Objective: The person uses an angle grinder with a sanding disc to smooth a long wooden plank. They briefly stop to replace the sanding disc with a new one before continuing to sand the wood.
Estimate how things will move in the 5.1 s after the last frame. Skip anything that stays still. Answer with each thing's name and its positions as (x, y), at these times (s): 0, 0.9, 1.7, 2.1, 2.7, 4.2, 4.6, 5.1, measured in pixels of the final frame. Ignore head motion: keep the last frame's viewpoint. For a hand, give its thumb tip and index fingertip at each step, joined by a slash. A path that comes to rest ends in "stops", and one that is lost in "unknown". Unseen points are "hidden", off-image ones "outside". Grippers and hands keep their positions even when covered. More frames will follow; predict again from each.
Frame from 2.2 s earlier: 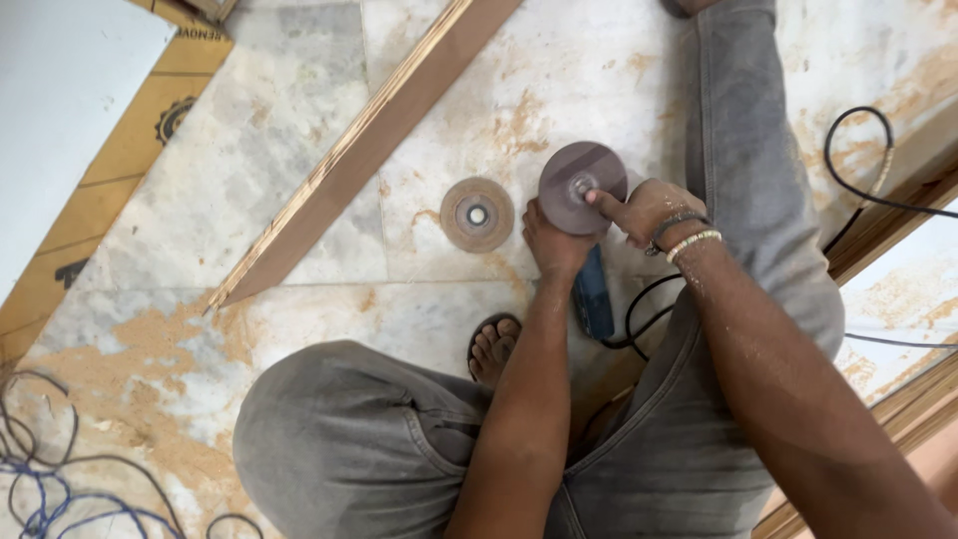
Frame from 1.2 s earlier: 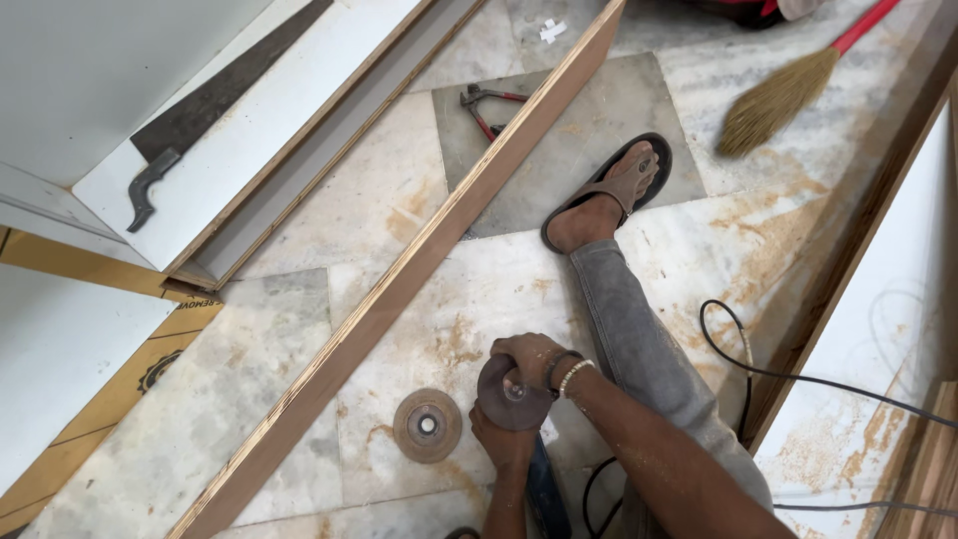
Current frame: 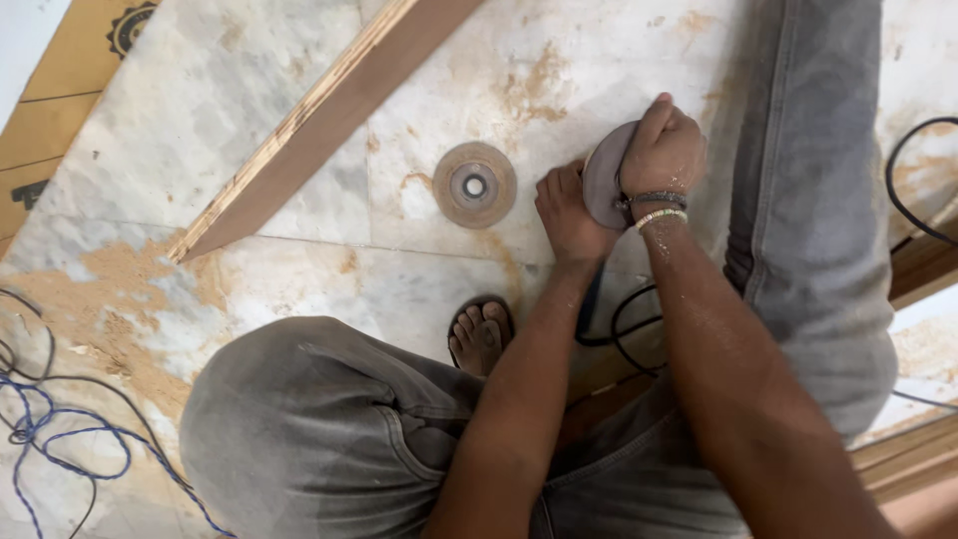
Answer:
blue angle grinder: (596, 269) (594, 267) (604, 267) (599, 278) (586, 277) (572, 272) (560, 273) (573, 175)
sanding disc with orange backing pad: (617, 175) (616, 167) (626, 174) (612, 176) (601, 184) (589, 180) (575, 174) (585, 87)
left hand: (631, 201)/(585, 166) (626, 195)/(582, 159) (626, 188)/(581, 155) (634, 203)/(581, 160) (624, 197)/(583, 159) (619, 195)/(580, 155) (602, 186)/(568, 148) (594, 221)/(561, 195)
right hand: (654, 97)/(637, 144) (650, 101)/(637, 135) (678, 106)/(653, 151) (619, 102)/(628, 99) (630, 94)/(628, 136) (579, 116)/(585, 127) (574, 108)/(579, 120) (673, 129)/(663, 140)

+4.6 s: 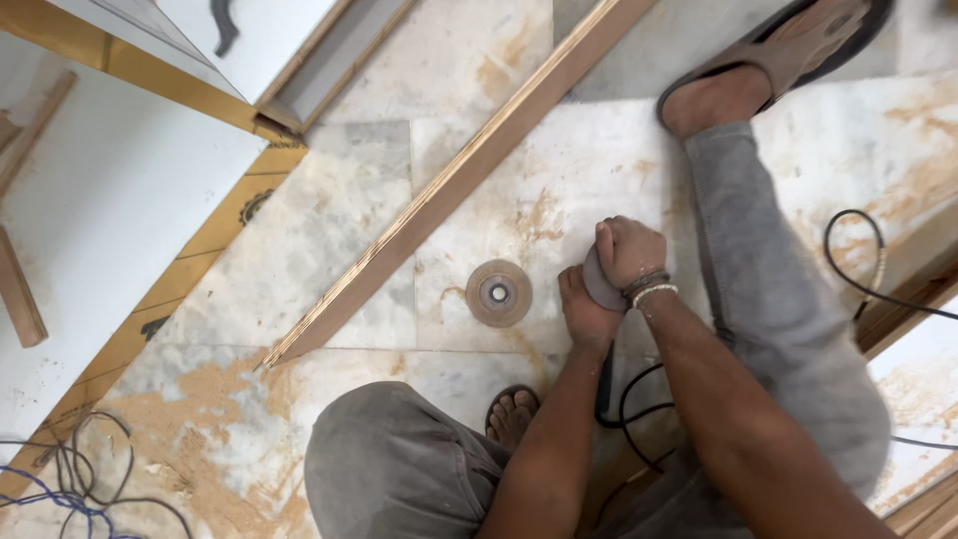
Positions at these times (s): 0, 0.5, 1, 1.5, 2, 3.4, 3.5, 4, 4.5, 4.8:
blue angle grinder: (606, 359) (605, 275) (708, 228) (710, 250) (572, 250) (518, 196) (529, 188) (485, 215) (493, 216) (503, 214)
sanding disc with orange backing pad: (608, 273) (606, 208) (710, 106) (682, 132) (480, 196) (439, 199) (448, 191) (404, 221) (413, 219) (426, 212)
long plywood plank: (457, 177) (457, 177) (457, 177) (457, 177) (454, 186) (401, 246) (402, 244) (393, 254) (395, 253) (400, 246)
left hand: (631, 282)/(599, 253) (629, 312)/(597, 294) (689, 335)/(644, 283) (709, 382)/(642, 315) (345, 325)/(298, 295) (373, 295)/(346, 285) stops
right hand: (601, 221)/(605, 231) (682, 234)/(676, 245) (752, 213)/(676, 195) (771, 230)/(681, 227) (527, 238)/(552, 231) (464, 199)/(470, 178) (473, 190)/(482, 173) (430, 225)/(446, 189) (439, 227)/(457, 189) (451, 220)/(455, 186)

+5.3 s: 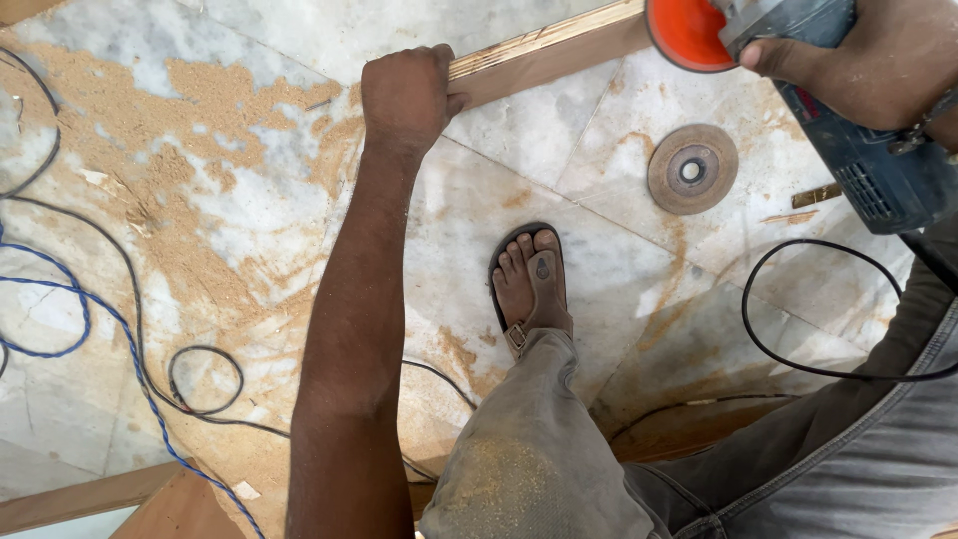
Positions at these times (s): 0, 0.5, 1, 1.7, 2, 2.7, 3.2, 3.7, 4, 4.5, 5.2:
blue angle grinder: (835, 102) (878, 98) (765, 106) (868, 105) (853, 115) (870, 108) (897, 144) (709, 119) (751, 125) (703, 132) (753, 130)
sanding disc with orange backing pad: (699, 19) (758, 1) (643, 38) (740, 15) (728, 24) (762, 12) (795, 36) (631, 61) (673, 60) (631, 75) (682, 63)
long plywood plank: (551, 49) (570, 42) (532, 56) (569, 47) (567, 49) (583, 40) (592, 59) (555, 78) (559, 71) (546, 78) (558, 74)
left hand: (465, 103)/(438, 72) (462, 103)/(433, 76) (462, 102)/(434, 74) (464, 106)/(434, 81) (464, 105)/(435, 79) (465, 104)/(438, 79) (513, 99)/(494, 77) (476, 124)/(451, 102) stops
right hand: (753, 65)/(791, 16) (798, 29)/(816, 13) (684, 98)/(758, 81) (784, 65)/(831, 38) (775, 77)/(827, 52) (803, 70)/(854, 69) (829, 112)/(873, 101) (662, 150)/(732, 116) (699, 143)/(772, 114) (655, 159)/(723, 136) (704, 147)/(779, 136)

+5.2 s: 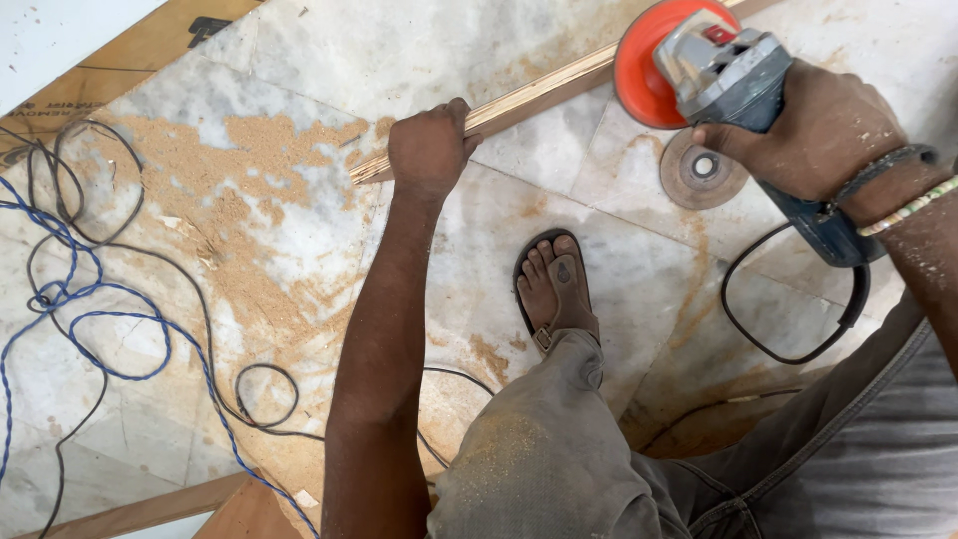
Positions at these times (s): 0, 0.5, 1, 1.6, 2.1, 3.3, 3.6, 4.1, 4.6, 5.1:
blue angle grinder: (756, 120) (835, 101) (701, 123) (753, 103) (812, 88) (713, 120) (647, 130) (724, 115) (815, 92) (664, 120)
sanding disc with orange backing pad: (675, 63) (736, 38) (629, 72) (678, 44) (728, 24) (638, 69) (585, 90) (652, 65) (735, 26) (604, 77)
long plywood plank: (557, 87) (564, 85) (555, 84) (571, 76) (565, 79) (568, 82) (577, 80) (568, 76) stops
left hand: (481, 141)/(456, 123) (480, 141)/(453, 122) (477, 138)/(452, 119) (473, 140)/(448, 123) (474, 139)/(450, 119) (450, 151)/(423, 135) (453, 149)/(424, 132) stops
right hand: (705, 143)/(786, 122) (771, 103)/(832, 93) (660, 153)/(721, 111) (699, 125)/(771, 94) (749, 100)/(834, 83) (678, 146)/(735, 122) (606, 167)/(667, 124) (672, 144)/(740, 111) (758, 96)/(824, 93) (624, 151)/(680, 120)

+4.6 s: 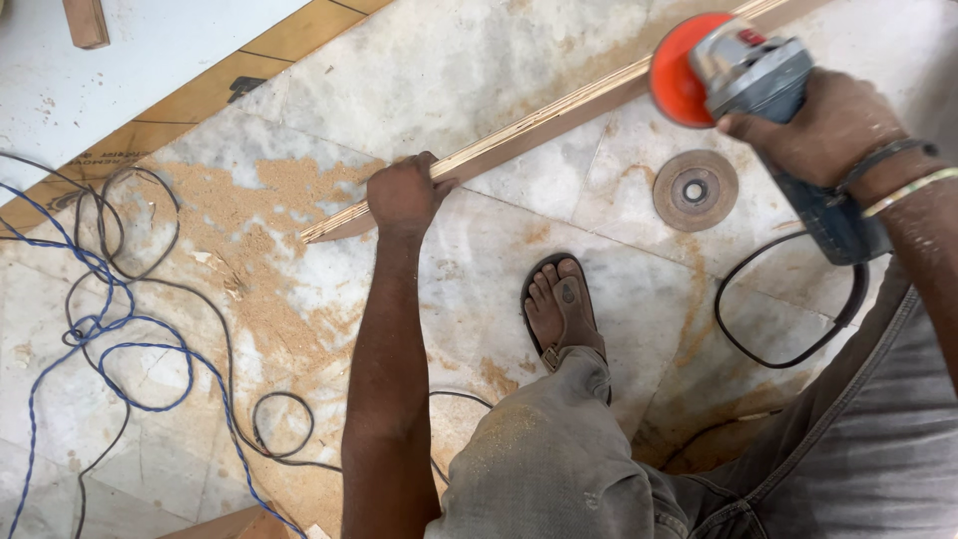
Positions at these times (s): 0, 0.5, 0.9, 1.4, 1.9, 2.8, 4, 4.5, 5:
blue angle grinder: (781, 123) (641, 153) (663, 148) (730, 125) (864, 121) (642, 175) (649, 160) (740, 128) (871, 126)
sanding disc with orange backing pad: (704, 69) (584, 117) (605, 106) (664, 79) (789, 35) (584, 136) (595, 126) (683, 80) (801, 41)
long plywood plank: (561, 115) (559, 118) (548, 123) (549, 124) (553, 119) (529, 147) (533, 139) (544, 131) (534, 132)
left hand: (457, 185)/(429, 172) (455, 181)/(429, 167) (455, 183)/(429, 169) (458, 182)/(431, 167) (455, 184)/(430, 171) (437, 202)/(415, 185) (437, 199)/(412, 183) (437, 199)/(412, 182) (453, 196)/(427, 161)
right hand: (728, 129)/(792, 124) (606, 181)/(658, 153) (623, 172)/(679, 140) (681, 141)/(747, 125) (813, 82)/(851, 98) (607, 205)/(663, 170) (610, 191)/(663, 161) (701, 142)/(762, 134) (828, 97)/(886, 110)

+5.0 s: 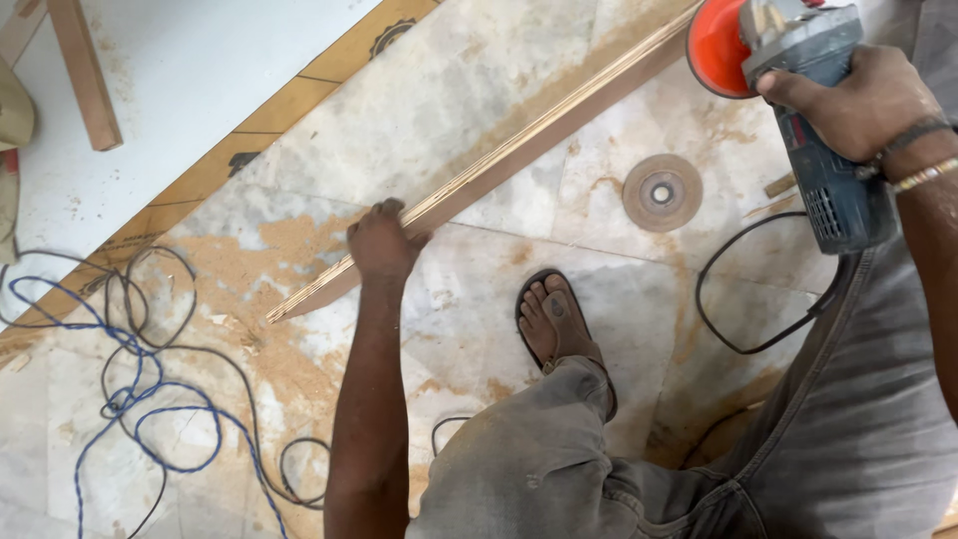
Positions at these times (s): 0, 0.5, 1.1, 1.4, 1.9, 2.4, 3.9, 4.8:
blue angle grinder: (816, 112) (765, 161) (601, 176) (644, 161) (723, 120) (818, 153) (678, 142) (568, 197)
sanding disc with orange backing pad: (733, 43) (681, 103) (551, 148) (588, 128) (657, 82) (730, 85) (619, 107) (523, 175)
long plywood plank: (501, 162) (522, 160) (488, 177) (489, 179) (491, 182) (501, 172) (472, 195) (472, 198)
left hand: (434, 232)/(405, 203) (471, 206)/(455, 194) (447, 222)/(429, 209) (447, 224)/(430, 208) (450, 225)/(433, 211) (421, 240)/(405, 226) (438, 236)/(412, 224) (437, 236)/(411, 224)
right hand: (767, 92)/(829, 94) (715, 166)/(783, 166) (573, 212)/(624, 179) (608, 186)/(662, 160) (676, 136)/(737, 121) (763, 148)/(835, 160) (641, 165)/(702, 146) (545, 229)/(588, 191)

